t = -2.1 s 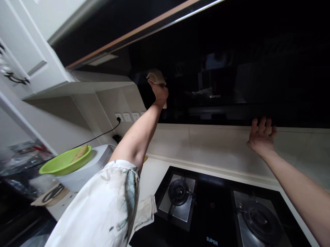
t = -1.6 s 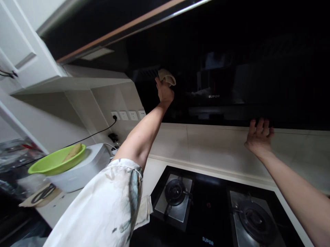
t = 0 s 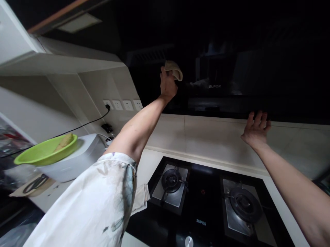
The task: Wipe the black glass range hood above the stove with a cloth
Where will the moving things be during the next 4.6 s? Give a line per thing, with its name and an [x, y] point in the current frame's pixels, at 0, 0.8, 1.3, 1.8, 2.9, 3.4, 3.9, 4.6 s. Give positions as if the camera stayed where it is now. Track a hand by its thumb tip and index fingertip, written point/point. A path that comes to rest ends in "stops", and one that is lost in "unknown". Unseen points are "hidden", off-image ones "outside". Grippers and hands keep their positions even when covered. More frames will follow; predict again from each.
beige cleaning cloth: hidden [183, 73] [187, 70] [190, 70] [194, 58] [194, 67] [198, 64] [201, 69]

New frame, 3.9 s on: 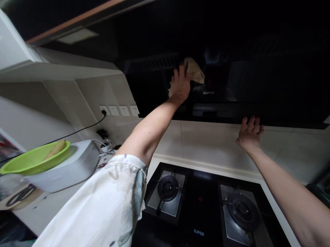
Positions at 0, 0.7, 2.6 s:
beige cleaning cloth: [193, 71] [196, 76] [165, 75]
left hand: [189, 75]/[190, 68] [191, 76]/[193, 66] [176, 73]/[168, 63]

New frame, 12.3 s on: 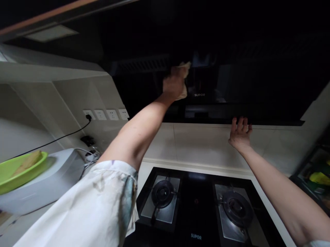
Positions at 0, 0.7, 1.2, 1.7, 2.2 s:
beige cleaning cloth: [183, 75] [184, 68] [189, 70] [192, 68] [187, 74]
left hand: [179, 78]/[182, 72] [180, 75]/[180, 64] [184, 78]/[188, 64] [190, 78]/[188, 64] [183, 79]/[181, 66]

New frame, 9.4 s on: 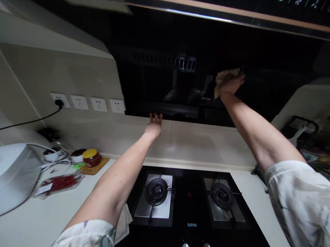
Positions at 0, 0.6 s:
beige cleaning cloth: [224, 78] [192, 72]
right hand: [230, 75]/[239, 72] [187, 84]/[185, 74]

